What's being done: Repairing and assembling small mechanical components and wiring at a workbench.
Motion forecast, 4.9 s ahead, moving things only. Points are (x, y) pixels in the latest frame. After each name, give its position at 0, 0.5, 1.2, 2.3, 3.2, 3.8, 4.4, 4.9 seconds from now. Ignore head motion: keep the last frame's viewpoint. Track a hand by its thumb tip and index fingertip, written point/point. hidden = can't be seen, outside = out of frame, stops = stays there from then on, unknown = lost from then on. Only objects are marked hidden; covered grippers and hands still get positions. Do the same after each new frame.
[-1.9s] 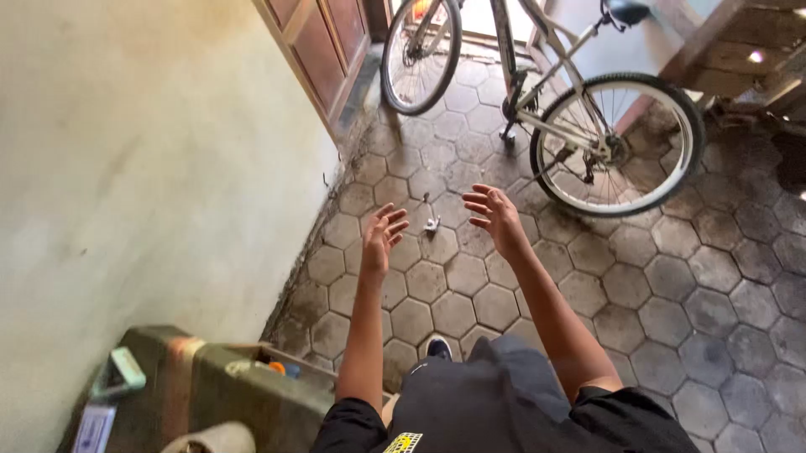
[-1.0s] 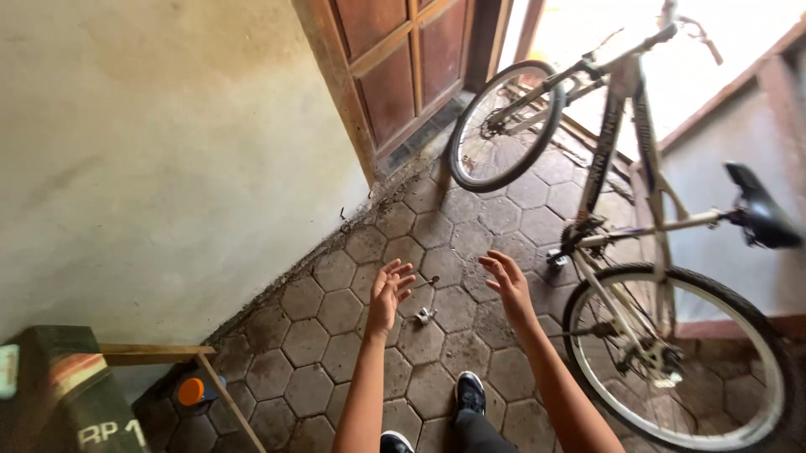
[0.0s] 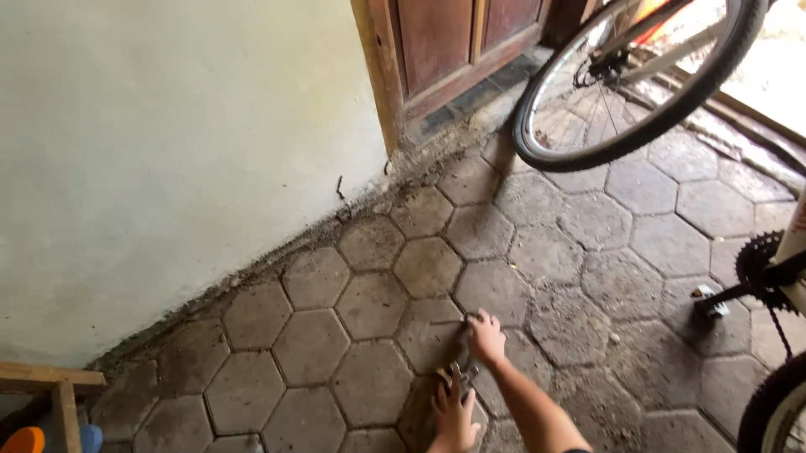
chrome faucet valve: (463, 380) (451, 372) (230, 448) hidden hidden hidden hidden hidden
metal spoon: (453, 322) (463, 331) (474, 393) hidden hidden hidden hidden hidden
left hand: (492, 426)/(478, 379) (459, 386)/(455, 363) (261, 404)/(298, 373) unknown
right hand: (468, 334)/(467, 313) (475, 318)/(484, 318) (494, 312)/(470, 311) unknown

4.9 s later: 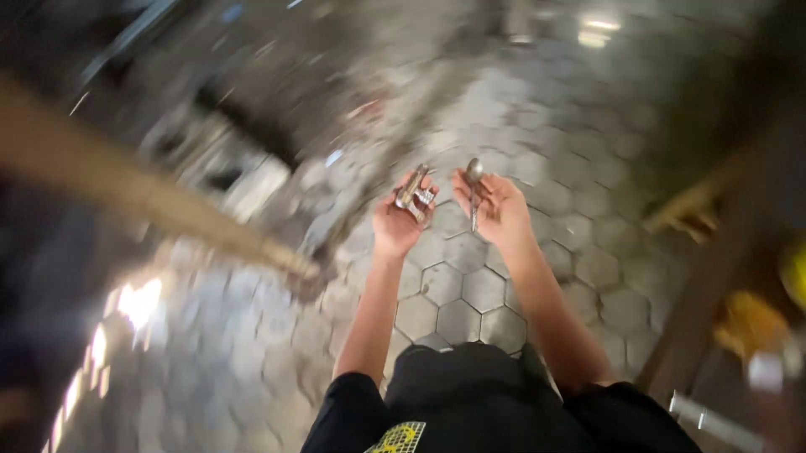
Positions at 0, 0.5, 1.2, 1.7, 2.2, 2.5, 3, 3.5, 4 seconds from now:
chrome faucet valve: (414, 193) (259, 268) (246, 187) (238, 139) (228, 137) (230, 152) (202, 150) (206, 171) (246, 320)
metal spoon: (474, 189) (325, 219) (301, 151) (286, 112) (269, 120) (304, 167) hidden hidden hidden
left hand: (394, 194)/(411, 173) (237, 276)/(240, 247) (227, 192)/(231, 167) (220, 150)/(219, 125) (216, 148)/(212, 126) (215, 162)/(206, 146) (190, 161)/(180, 145) (192, 180)/(177, 167) (258, 334)/(223, 328)
right hand: (489, 177)/(468, 172) (330, 196)/(308, 203) (307, 129)/(288, 135) (289, 87)/(270, 97) (268, 99)/(252, 109) (297, 150)/(287, 156) (210, 82)/(209, 99) (225, 98)/(217, 107) (213, 242)/(208, 257)

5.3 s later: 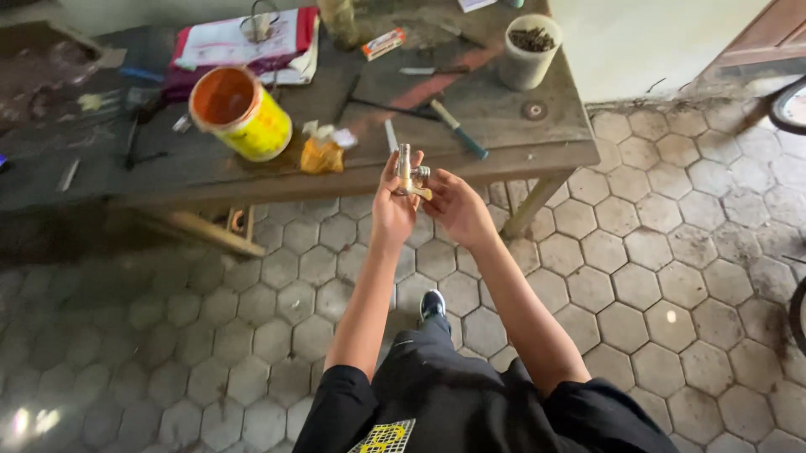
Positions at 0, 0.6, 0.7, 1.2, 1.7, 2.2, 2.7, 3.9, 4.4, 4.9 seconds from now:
chrome faucet valve: (409, 174) (474, 90) (484, 81) (493, 60) (502, 78) (500, 89) stops
small brown abrasive disc: (534, 111) (534, 111) (534, 111) (534, 111) (534, 111) (534, 111) (504, 131) (357, 87) (293, 116) (225, 120)
left hand: (392, 175)/(396, 147) (449, 84)/(468, 76) (455, 75)/(475, 68) (471, 53)/(486, 49) (492, 76)/(486, 71) (451, 86)/(449, 86) (436, 112)/(439, 111) (318, 97)/(334, 84) (236, 146)/(248, 127) (173, 151)/(188, 135)
right hand: (456, 177)/(439, 171) (525, 95)/(505, 89) (532, 84)/(511, 80) (519, 61)/(513, 56) (513, 75)/(508, 75) (546, 93)/(542, 100) (497, 145)/(509, 141) (370, 92)/(363, 84) (309, 114)/(300, 107) (240, 114)/(235, 108)

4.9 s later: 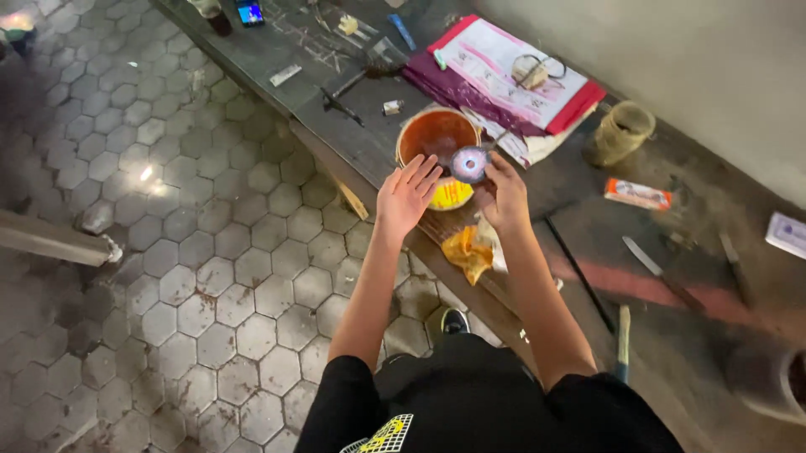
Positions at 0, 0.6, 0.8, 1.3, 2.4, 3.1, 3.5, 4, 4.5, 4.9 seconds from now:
small brown abrasive disc: (470, 164) hidden hidden hidden (413, 215) stops
orange and white glue box: (637, 194) (637, 194) (637, 194) (637, 194) (637, 194) (624, 189) (620, 178) (618, 173) (601, 172) (601, 173)
left hand: (399, 167)/(422, 153) (362, 121)/(375, 107) (364, 115)/(380, 101) (377, 115)/(396, 102) (564, 183)/(585, 182) (550, 172)/(567, 168) (553, 172)/(568, 170) (575, 156)/(589, 163) (565, 149)/(585, 152) (561, 136)/(580, 125)
right hand: (489, 163)/(487, 148) (424, 158)/(421, 153) (421, 164)/(419, 155) (427, 128)/(432, 126) (622, 218)/(617, 211) (639, 193)/(651, 171) (618, 194)/(637, 175) (628, 177)/(675, 150) (606, 193)/(648, 168) (612, 206)/(655, 185)

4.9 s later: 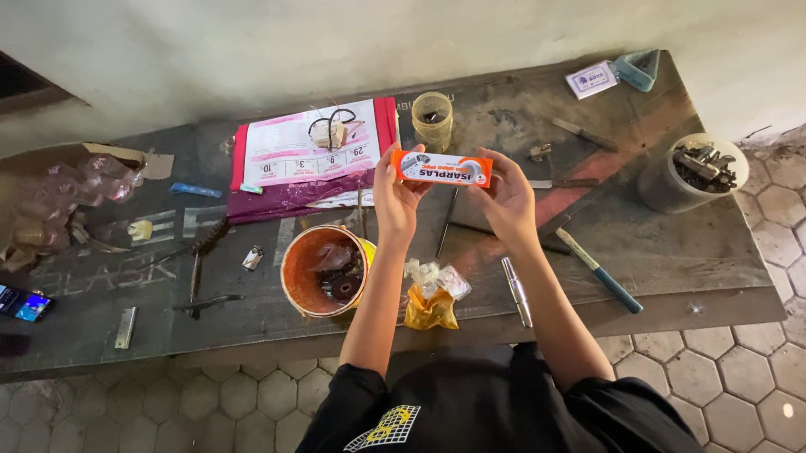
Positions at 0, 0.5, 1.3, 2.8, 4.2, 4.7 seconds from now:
orange and white glue box: (441, 169) (401, 195) (303, 265) (312, 236) stops
yellow plastic bag: (431, 308) (431, 308) (431, 308) (431, 308) (431, 308) (410, 307)
left hand: (388, 164)/(397, 144) (355, 195)/(359, 178) (284, 228)/(292, 236) (272, 241)/(277, 243) stops
right hand: (469, 188)/(484, 151) (439, 184)/(434, 172) (305, 248)/(291, 232) (397, 281)/(395, 264) (406, 264)/(404, 252) (412, 321)/(387, 288)

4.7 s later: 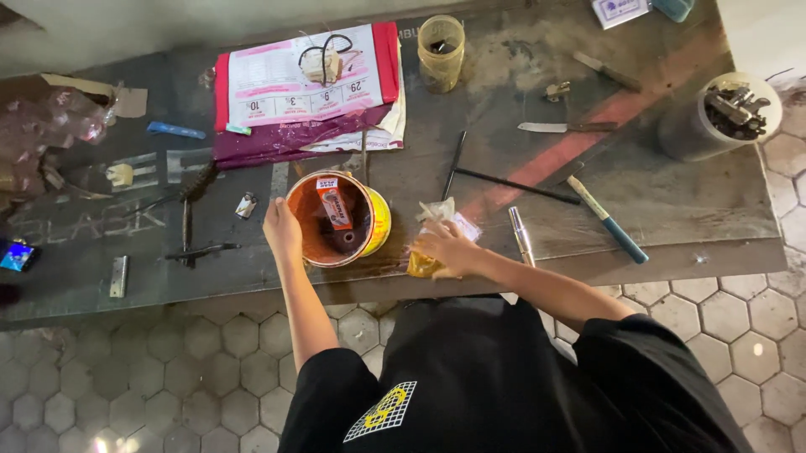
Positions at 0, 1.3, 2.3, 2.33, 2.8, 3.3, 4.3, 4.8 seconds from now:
yellow plastic bag: (426, 260) (416, 161) (385, 148) (376, 150) (327, 201) (334, 211) (346, 229) (346, 229)
small white labelled packet: (465, 228) (465, 228) (465, 228) (465, 228) (465, 228) (464, 223) (462, 215) (487, 199)
crumpled whitish plastic wrapper: (437, 211) (437, 211) (437, 211) (437, 211) (437, 211) (437, 211) (446, 190) (434, 191)
left hand: (278, 198)/(289, 202) (397, 161)/(405, 141) (360, 161)/(376, 154) (352, 164)/(367, 156) (293, 187)/(284, 180) (321, 199)/(320, 195) (443, 190)/(441, 186) (435, 195)/(441, 185)
right hand: (431, 278)/(404, 245) (425, 165)/(430, 129) (393, 180)/(397, 152) (385, 186)/(390, 156) (347, 207)/(344, 194) (349, 217)/(350, 212) (462, 223)/(475, 201) (486, 203)/(485, 201)

